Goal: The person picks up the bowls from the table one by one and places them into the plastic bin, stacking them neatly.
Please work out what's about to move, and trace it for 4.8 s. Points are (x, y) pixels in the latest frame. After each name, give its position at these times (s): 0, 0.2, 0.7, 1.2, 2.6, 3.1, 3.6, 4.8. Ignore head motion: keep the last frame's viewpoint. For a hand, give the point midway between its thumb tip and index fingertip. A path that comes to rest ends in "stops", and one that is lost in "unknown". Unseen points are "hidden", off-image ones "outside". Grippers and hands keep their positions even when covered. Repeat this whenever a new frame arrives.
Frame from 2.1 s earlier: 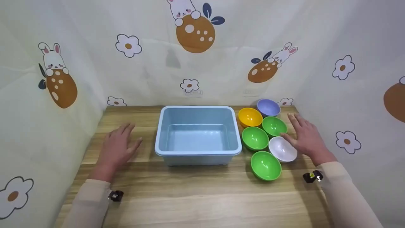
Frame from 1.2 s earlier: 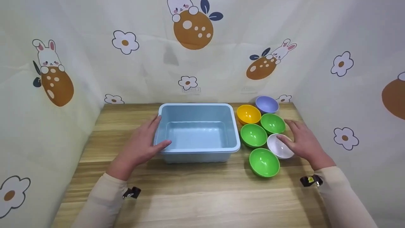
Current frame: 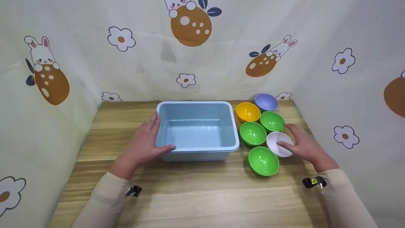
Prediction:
white plastic bowl: (280, 144) (280, 144) (281, 144) (281, 144) (283, 134) (275, 126) (263, 123) (235, 111)
right hand: (278, 136) (279, 141) (279, 147) (278, 147) (281, 136) (272, 129) (260, 125) (233, 114)

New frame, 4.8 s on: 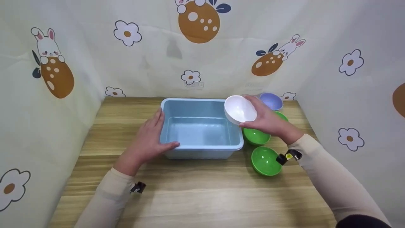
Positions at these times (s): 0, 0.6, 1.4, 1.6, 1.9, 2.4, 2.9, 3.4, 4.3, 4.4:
white plastic bowl: (240, 110) (223, 108) (203, 109) (200, 107) (195, 108) (188, 111) (184, 116) (181, 120) (180, 125) (180, 126)
right hand: (238, 113) (221, 111) (200, 112) (197, 111) (192, 112) (186, 114) (182, 119) (180, 123) (179, 128) (178, 129)

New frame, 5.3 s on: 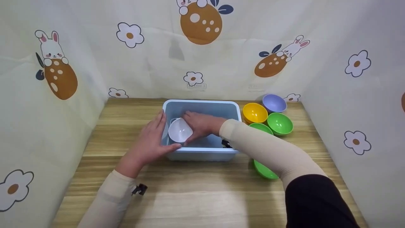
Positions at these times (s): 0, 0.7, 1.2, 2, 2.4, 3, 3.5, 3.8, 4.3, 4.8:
right hand: (180, 133) (181, 135) (182, 135) (199, 117) (227, 119) (266, 135) (277, 150) (275, 154) (270, 163) (266, 166)

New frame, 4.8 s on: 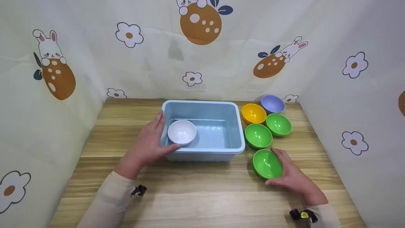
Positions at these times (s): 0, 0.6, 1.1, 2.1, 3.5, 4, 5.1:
green plastic bowl: (268, 165) (268, 165) (271, 163) (265, 142) (246, 125) (234, 120) (218, 110)
right hand: (265, 166) (265, 166) (267, 163) (262, 145) (242, 128) (230, 122) (214, 110)

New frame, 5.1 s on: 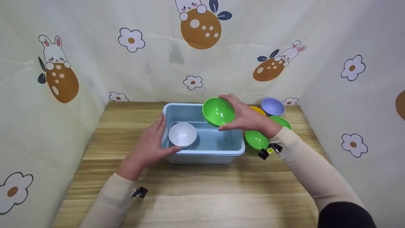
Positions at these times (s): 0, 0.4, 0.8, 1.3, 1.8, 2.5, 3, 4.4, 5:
green plastic bowl: (219, 112) (208, 111) (199, 110) (191, 110) (186, 117) (184, 120) (182, 126) (180, 133) (181, 134)
right hand: (215, 114) (204, 114) (196, 113) (188, 113) (185, 120) (182, 122) (180, 128) (179, 136) (180, 137)

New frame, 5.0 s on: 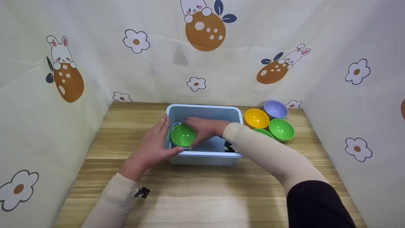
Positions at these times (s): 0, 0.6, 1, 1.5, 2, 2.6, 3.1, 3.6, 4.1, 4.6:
right hand: (182, 138) (183, 137) (188, 131) (204, 125) (234, 126) (257, 132) (266, 137) (267, 142) (264, 145) (261, 145)

